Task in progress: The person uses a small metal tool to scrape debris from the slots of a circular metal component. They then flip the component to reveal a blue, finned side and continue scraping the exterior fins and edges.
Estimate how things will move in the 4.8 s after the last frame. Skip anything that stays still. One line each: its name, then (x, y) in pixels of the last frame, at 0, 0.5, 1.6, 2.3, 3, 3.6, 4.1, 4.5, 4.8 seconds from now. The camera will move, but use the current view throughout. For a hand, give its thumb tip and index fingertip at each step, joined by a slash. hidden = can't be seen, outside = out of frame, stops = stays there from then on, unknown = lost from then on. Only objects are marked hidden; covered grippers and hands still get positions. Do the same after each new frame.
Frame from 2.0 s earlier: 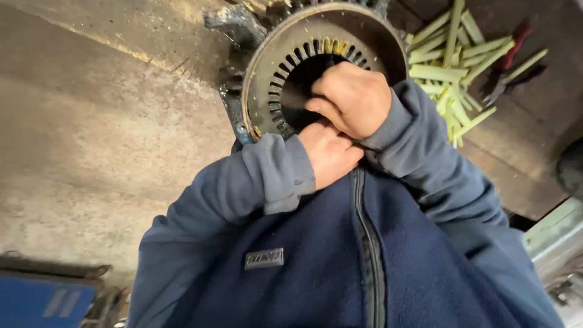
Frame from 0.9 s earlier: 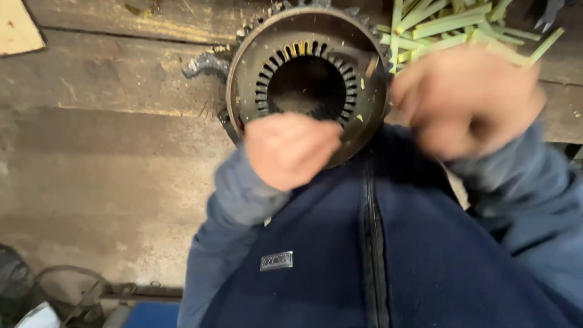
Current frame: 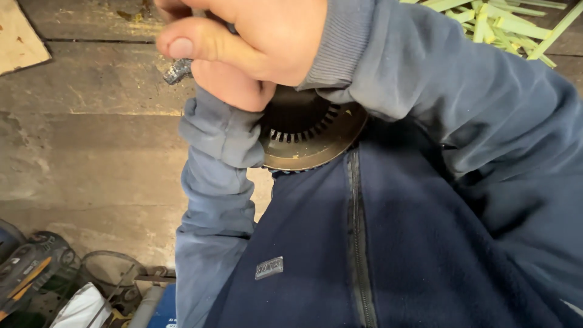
black-handled knife: (219, 23) (208, 22) hidden (292, 101) (293, 93) (293, 86) (297, 174) (393, 177) (375, 155)
pale green insulation strip: (287, 51) (287, 51) (287, 51) (287, 51) (287, 51) (287, 51) (287, 51) (392, 21) hidden
left hand: (289, 50)/(278, 24) (262, 68)/(252, 56) (281, 75)/(266, 78) (304, 95)/(285, 95) (245, 91)/(236, 80) (255, 89)/(250, 80) (277, 80)/(263, 39) (396, 52)/outside (314, 67)/(320, 15)
right hand: (191, 47)/(185, 28) (173, 42)/(185, 31) (166, 113)/(186, 66) (276, 182)/(301, 158) (276, 126)/(282, 110) (279, 151)/(287, 132) (290, 249)/(311, 225) (380, 275)/(375, 247) (378, 244)/(376, 206)

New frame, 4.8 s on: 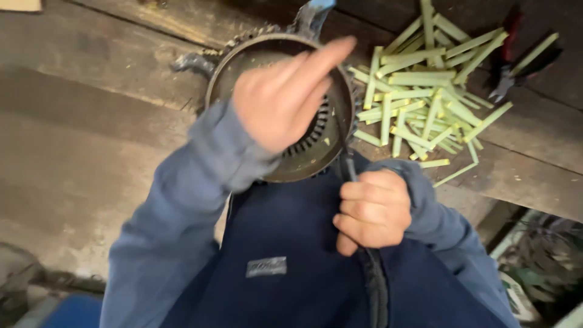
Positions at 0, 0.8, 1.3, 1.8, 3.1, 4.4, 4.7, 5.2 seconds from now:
black-handled knife: (350, 169) (306, 111) (268, 115) hidden (275, 158) (287, 128) (297, 120) (306, 131)
left hand: (318, 85)/(337, 46) (309, 115)/(304, 88) (273, 109)/(281, 75) (222, 95)/(227, 85) (246, 107)/(250, 89) (277, 124)/(292, 99) (296, 118)/(300, 94) (287, 122)/(303, 104)
right hand: (339, 245)/(343, 213) (317, 192)/(316, 168) (228, 191)/(244, 155) (249, 125)/(266, 114) (260, 218)/(254, 203) (281, 175)/(271, 168) (277, 180)/(276, 159) (321, 159)/(324, 131)

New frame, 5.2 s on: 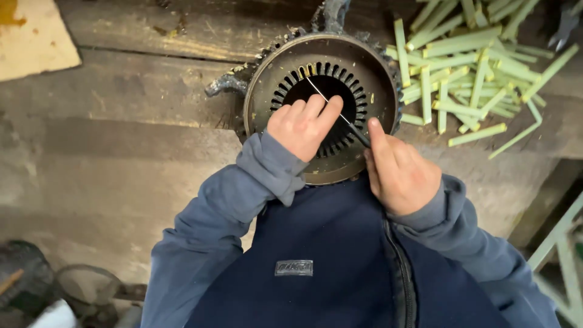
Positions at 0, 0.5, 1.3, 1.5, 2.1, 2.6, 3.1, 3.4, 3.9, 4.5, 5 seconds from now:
black-handled knife: (347, 123) (318, 95) (309, 71) (307, 65) (313, 75) (310, 73) (313, 87) (312, 84) (312, 78) (317, 88) (322, 96)
left hand: (324, 118)/(338, 95) (320, 134)/(329, 92) (322, 134)/(327, 91) (315, 124)/(323, 85) (318, 136)/(332, 96) (320, 130)/(327, 92) (321, 136)/(340, 108) (323, 141)/(341, 106) (319, 140)/(339, 94) (288, 137)/(301, 106) (277, 130)/(294, 114)
right hand: (368, 150)/(368, 121) (336, 144)/(333, 110) (335, 143)/(333, 107) (335, 144)/(329, 104) (341, 149)/(334, 110) (331, 157)/(333, 118) (347, 159)/(340, 123) (345, 159)/(338, 122) (339, 152)/(336, 115) (318, 104)/(326, 105) (334, 123)/(338, 119)

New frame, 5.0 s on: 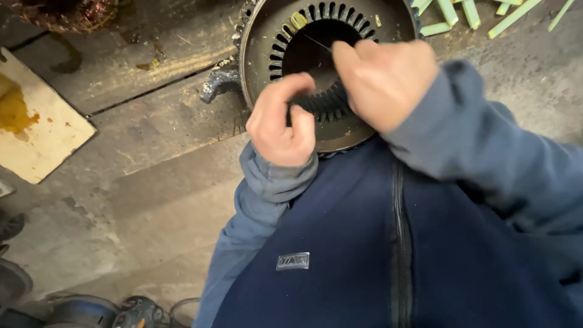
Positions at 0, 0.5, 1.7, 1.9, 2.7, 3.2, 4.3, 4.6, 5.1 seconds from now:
black-handled knife: (324, 47) (441, 65) (503, 26) (519, 4) (375, 72) (358, 63) (358, 64) (356, 65) (349, 71)
pale green insulation strip: (298, 20) hidden outside outside hidden hidden hidden hidden hidden
left hand: (293, 107)/(302, 80) (314, 110)/(328, 101) outside outside (363, 89)/(366, 43) (348, 81)/(349, 42) (344, 78)/(347, 45) (340, 82)/(346, 46) (339, 83)/(342, 49)
right hand: (350, 71)/(352, 65) (471, 93)/(472, 70) (520, 43)/(524, 23) (528, 24)/(532, 2) (396, 94)/(381, 62) (382, 84)/(367, 58) (382, 78)/(369, 56) (378, 83)/(365, 59) (366, 95)/(352, 62)

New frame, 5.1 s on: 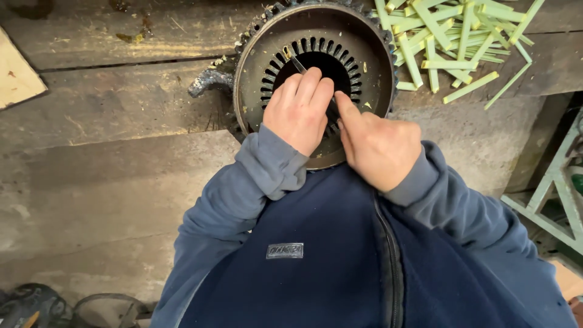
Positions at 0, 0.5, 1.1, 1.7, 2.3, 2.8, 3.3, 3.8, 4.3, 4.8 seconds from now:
black-handled knife: (332, 100) (329, 89) (332, 96) (319, 98) hidden hidden hidden (328, 103) (318, 101) (314, 88)
left hand: (321, 107)/(330, 79) (316, 106)/(327, 74) (324, 106)/(326, 63) (320, 102)/(319, 64) (315, 97)/(306, 58) (270, 99)/(281, 87) (270, 91)/(282, 82) (315, 102)/(314, 73) (312, 108)/(308, 59) (309, 100)/(312, 65)
right hand: (342, 125)/(337, 94) (350, 120)/(344, 89) (351, 118)/(348, 96) (339, 131)/(330, 94) (319, 83)/(327, 84) (307, 80)/(314, 80) (311, 92)/(317, 94) (347, 141)/(346, 109) (335, 141)/(332, 104) (332, 113)/(327, 85)

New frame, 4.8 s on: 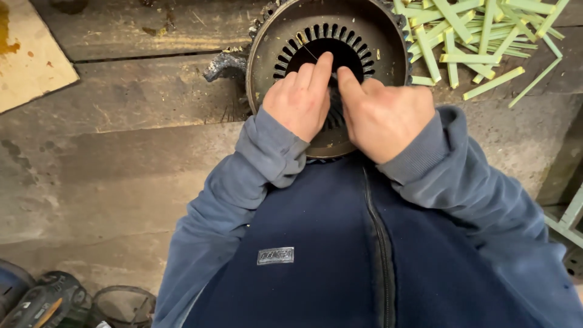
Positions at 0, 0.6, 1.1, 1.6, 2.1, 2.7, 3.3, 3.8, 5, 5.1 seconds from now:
black-handled knife: (330, 73) (350, 62) (376, 49) (392, 95) (571, 72) outside (541, 52) (547, 55) outside outside
pale green insulation strip: (301, 38) (301, 38) (301, 38) (309, 36) (540, 19) hidden hidden hidden hidden hidden
pile of pale green strips: (474, 29) (474, 29) (474, 29) (474, 29) (474, 29) (485, 5) outside (465, 0) outside outside
left hand: (324, 88)/(328, 50) (280, 76)/(282, 66) (276, 74)/(279, 66) (306, 44)/(299, 29) (469, 69)/(493, 54) (491, 81)/(516, 33) (478, 66)/(479, 11) (439, 30)/outside (416, 132)/(408, 114) (382, 148)/(376, 139)
right hand: (347, 97)/(343, 69) (320, 65)/(325, 65) (407, 102)/(405, 71) (412, 117)/(414, 97) (569, 93)/(580, 76) outside (537, 58)/(542, 46) (550, 66)/(559, 51) (526, 37)/outside (513, 56)/(553, 16)

